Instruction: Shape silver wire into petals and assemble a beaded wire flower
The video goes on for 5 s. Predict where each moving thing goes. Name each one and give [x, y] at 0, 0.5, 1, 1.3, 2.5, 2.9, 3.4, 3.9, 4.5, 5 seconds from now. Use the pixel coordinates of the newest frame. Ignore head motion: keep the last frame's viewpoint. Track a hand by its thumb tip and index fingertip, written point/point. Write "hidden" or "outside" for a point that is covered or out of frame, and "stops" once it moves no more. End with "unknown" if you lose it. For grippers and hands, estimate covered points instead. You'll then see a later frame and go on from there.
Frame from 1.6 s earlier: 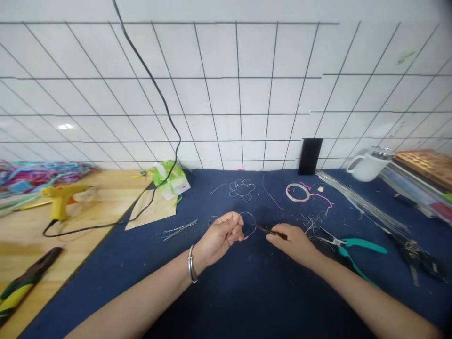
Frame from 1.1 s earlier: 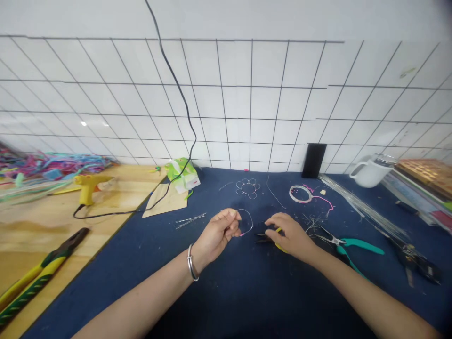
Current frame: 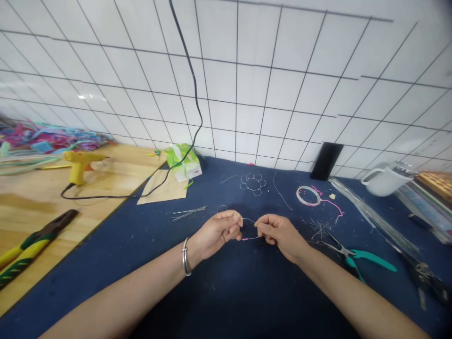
silver wire ring with pink join: [249, 229] [247, 235] [249, 240] [249, 241] [252, 226] [252, 226] [253, 220] [251, 221] [257, 225] [255, 235]
left hand: [240, 216]/[242, 225] [243, 220]/[245, 230] [248, 225]/[248, 237] [249, 227]/[248, 237] [244, 219]/[246, 229] [242, 217]/[245, 227] [243, 219]/[248, 220] [242, 217]/[245, 220] [249, 221]/[254, 220] [253, 222]/[254, 228]
right hand: [260, 225]/[258, 226] [256, 229]/[251, 233] [256, 234]/[256, 241] [255, 233]/[253, 242] [265, 218]/[260, 222] [263, 219]/[259, 224] [269, 215]/[264, 218] [267, 216]/[264, 222] [267, 216]/[264, 219] [260, 223]/[257, 223]

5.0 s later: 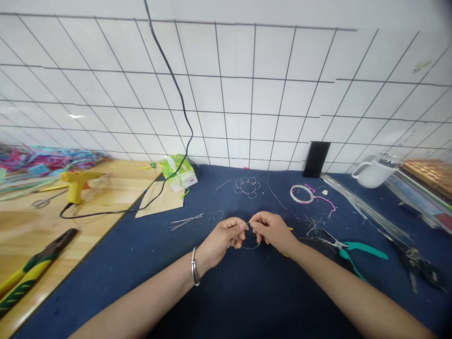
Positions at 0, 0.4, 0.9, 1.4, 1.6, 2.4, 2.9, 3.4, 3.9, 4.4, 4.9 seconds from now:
silver wire ring with pink join: [249, 236] [247, 238] [252, 223] [250, 227] [249, 228] [250, 222] [247, 186] stops
left hand: [246, 224]/[248, 230] [245, 228]/[247, 233] [245, 226]/[250, 225] [242, 225]/[245, 226] [243, 224]/[246, 224] [246, 212]/[245, 214] [244, 180]/[245, 180] [238, 178]/[240, 178] [239, 181]/[242, 179] [242, 190]/[248, 180] [241, 190]/[247, 182]
right hand: [253, 224]/[251, 225] [253, 229]/[250, 233] [260, 215]/[260, 218] [259, 218]/[257, 219] [258, 219]/[255, 219] [254, 212]/[253, 213] [250, 181]/[250, 181] [250, 181]/[250, 181] [251, 181]/[251, 181] [256, 180]/[255, 181] [255, 184]/[255, 185]

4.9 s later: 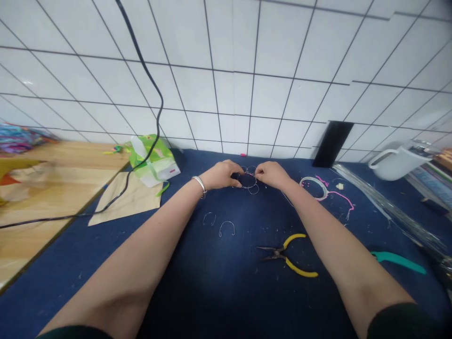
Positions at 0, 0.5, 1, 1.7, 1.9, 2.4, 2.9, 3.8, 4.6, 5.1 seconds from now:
silver wire ring with pink join: [246, 179] [248, 179] [248, 181] [247, 176] [243, 181] [235, 195] stops
silver wire flower: [248, 181] [248, 181] [249, 182] [241, 175] [224, 172] [159, 226] [181, 294] [188, 293] [183, 288] [183, 288]
left hand: [240, 185]/[247, 175] [243, 185]/[247, 176] [244, 184]/[249, 174] [236, 166]/[234, 166] [222, 151]/[219, 153] [148, 207]/[150, 211] [185, 259]/[185, 259] [195, 301]/[205, 253] [156, 229]/[156, 231] [152, 226]/[157, 225]
right hand: [258, 176]/[257, 178] [254, 178]/[259, 178] [258, 177]/[260, 176] [256, 170]/[250, 168] [256, 171]/[247, 168] [244, 191]/[240, 188] [228, 231]/[231, 226] [205, 276]/[198, 252] [205, 275]/[197, 262] [205, 275]/[197, 264]

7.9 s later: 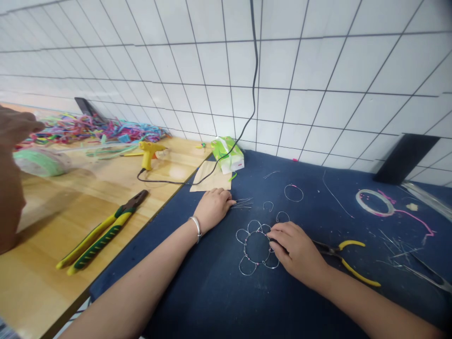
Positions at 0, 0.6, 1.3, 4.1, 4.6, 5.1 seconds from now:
short straight silver wire: hidden hidden [238, 192] [317, 218] [309, 213] [321, 223]
long curved silver wire: [335, 197] [335, 197] [335, 197] [343, 185] [339, 187] [324, 220]
left hand: [234, 201]/[230, 202] [232, 200]/[230, 203] [230, 197]/[235, 195] [323, 217]/[319, 220] [316, 216]/[312, 214] [329, 228]/[324, 230]
right hand: [276, 242]/[266, 236] [276, 243]/[268, 238] [276, 244]/[268, 240] [342, 202]/[344, 196] [338, 199]/[336, 196] [327, 234]/[321, 228]

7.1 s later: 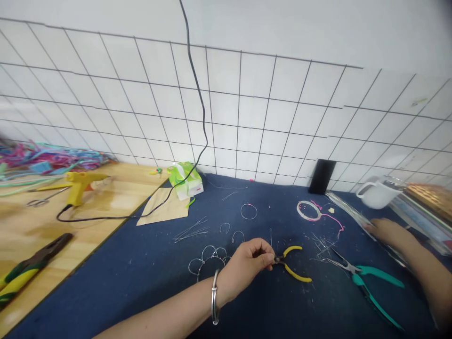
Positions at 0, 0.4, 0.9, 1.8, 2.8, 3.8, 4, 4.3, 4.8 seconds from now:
long straight silver wire: hidden hidden hidden hidden [400, 224] [384, 231] [380, 232] [376, 233] [367, 233]

